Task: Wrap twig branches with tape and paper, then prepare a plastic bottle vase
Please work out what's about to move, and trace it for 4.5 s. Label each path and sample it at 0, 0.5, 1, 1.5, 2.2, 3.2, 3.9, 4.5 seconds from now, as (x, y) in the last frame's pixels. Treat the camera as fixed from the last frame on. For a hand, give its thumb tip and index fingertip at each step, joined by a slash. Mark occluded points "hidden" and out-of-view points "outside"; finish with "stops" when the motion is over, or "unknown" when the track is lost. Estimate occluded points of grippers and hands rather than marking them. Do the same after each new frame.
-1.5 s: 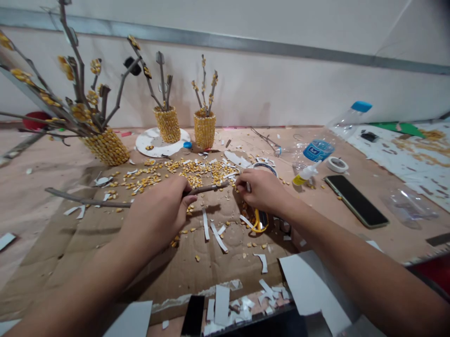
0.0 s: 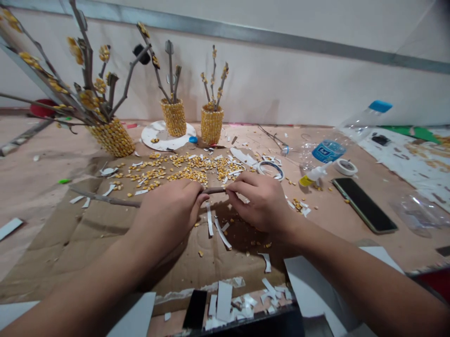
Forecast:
long twig with corn kernels at its tip: (155, 201) (157, 202) (158, 203) (158, 207) (154, 208) (140, 185) (135, 186) (135, 186)
left hand: (203, 196)/(197, 199) (203, 197)/(196, 202) (202, 195)/(198, 200) (203, 194)/(196, 203) (191, 191)/(187, 198) (177, 178)/(182, 176) stops
right hand: (231, 190)/(227, 195) (230, 189)/(227, 193) (231, 192)/(224, 192) (230, 193)/(224, 194) (244, 179)/(240, 181) (241, 181)/(238, 183) (236, 177)/(235, 183) (238, 181)/(233, 182)

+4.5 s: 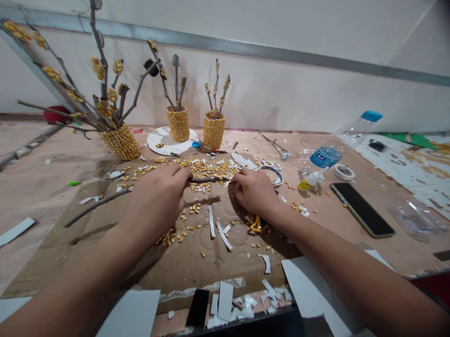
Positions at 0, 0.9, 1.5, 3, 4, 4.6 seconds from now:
long twig with corn kernels at its tip: (143, 187) (151, 192) (152, 199) (153, 202) (154, 204) (161, 202)
left hand: (184, 182)/(188, 181) (186, 186)/(192, 186) (193, 193)/(197, 194) (193, 192)/(199, 191) (193, 193)/(200, 194) (195, 192)/(202, 193)
right hand: (239, 184)/(234, 186) (238, 181)/(233, 185) (229, 190)/(225, 196) (231, 189)/(226, 193) (230, 187)/(227, 192) (235, 185)/(234, 186)

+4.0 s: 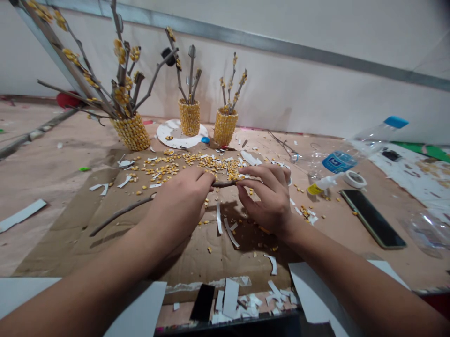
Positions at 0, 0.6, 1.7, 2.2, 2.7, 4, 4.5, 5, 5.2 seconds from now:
long twig with corn kernels at its tip: (165, 195) (172, 193) (180, 173) (152, 135) (197, 216) (212, 221) (212, 223) (211, 225) (203, 230)
thin roll of white tape: (281, 176) hidden hidden (278, 170) (254, 177) (245, 188) stops
left hand: (203, 187)/(209, 189) (206, 186)/(212, 188) (206, 169)/(212, 163) (166, 124)/(152, 101) (221, 179)/(216, 178) (229, 186)/(230, 186) (239, 184)/(229, 182) stops
right hand: (242, 184)/(239, 188) (248, 183)/(247, 183) (271, 162)/(269, 169) (277, 180)/(276, 181) (258, 189)/(264, 190) (246, 195)/(245, 201) (245, 197)/(244, 201) (246, 195)/(244, 200) (246, 195)/(242, 197)

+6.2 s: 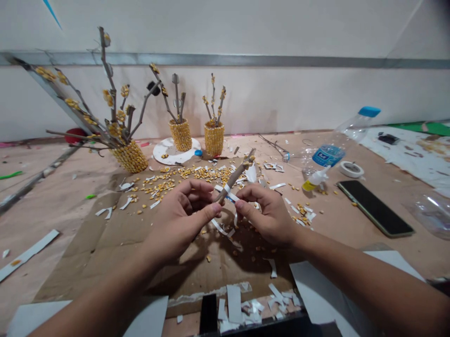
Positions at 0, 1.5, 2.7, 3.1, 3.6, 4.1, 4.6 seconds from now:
long twig with corn kernels at its tip: (207, 215) (222, 228) (221, 226) (218, 217) (219, 226) (223, 227) (226, 220)
thin roll of white tape: (231, 197) (232, 197) (235, 201) (233, 198) (240, 192) (231, 199) (230, 199)
left hand: (224, 205)/(212, 192) (239, 211)/(239, 214) (240, 229)/(236, 206) (236, 215)/(231, 209) (242, 213)/(237, 214) (238, 211)/(232, 228) (247, 206)/(241, 225)
right hand: (234, 203)/(236, 207) (236, 206)/(243, 213) (239, 202)/(239, 210) (241, 204)/(233, 208) (241, 204)/(238, 208) (236, 207)/(242, 215) (238, 208)/(241, 223)

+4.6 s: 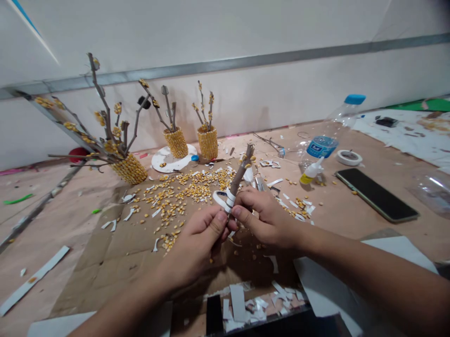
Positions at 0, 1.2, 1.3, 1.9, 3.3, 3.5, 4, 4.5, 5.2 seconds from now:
long twig with corn kernels at its tip: (219, 223) (205, 225) (204, 226) (201, 222) (227, 204) (225, 207) (225, 210) stops
thin roll of white tape: (224, 201) (239, 179) (245, 175) hidden (262, 180) stops
white tape backing strip: hidden (213, 199) (208, 198) (200, 188) (204, 193) (204, 197) (203, 199) (204, 202) (205, 202)
left hand: (236, 208)/(235, 226) (206, 214)/(200, 248) (204, 224)/(204, 248) (207, 210)/(224, 203) (207, 200)/(209, 202) (206, 202)/(205, 206) (208, 206)/(207, 209) (210, 209)/(207, 214) (209, 214)/(205, 216)
right hand: (231, 210)/(236, 224) (234, 185)/(237, 194) (238, 182)/(244, 190) (243, 176)/(244, 181) (233, 211)/(228, 213) (233, 213)/(232, 219) (233, 216)/(235, 225) (234, 218)/(240, 229) (233, 219)/(238, 229)

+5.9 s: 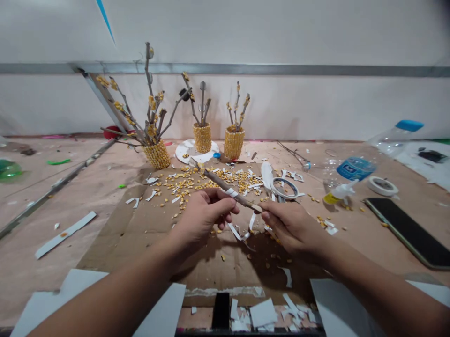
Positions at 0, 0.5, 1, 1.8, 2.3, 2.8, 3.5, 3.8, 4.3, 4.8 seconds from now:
long twig with corn kernels at its tip: (257, 208) (258, 199) (257, 217) (259, 201) (272, 189) (268, 204) (267, 192) (273, 193) (272, 193) (270, 201)
white tape backing strip: (232, 193) (231, 195) (234, 210) hidden hidden (207, 184) (212, 186) stops
left hand: (239, 203)/(235, 206) (238, 207)/(232, 210) (227, 201)/(226, 205) (239, 204)/(235, 205) (229, 200)/(228, 207) (203, 183)/(205, 182) unknown
right hand: (261, 215)/(268, 228) (266, 200)/(262, 207) (261, 219)/(271, 231) (266, 201)/(269, 205) (278, 195)/(279, 207) (278, 204)/(268, 222) (272, 188)/(277, 206) (274, 186)/(279, 203) (274, 187)/(278, 202) (270, 195)/(277, 213)

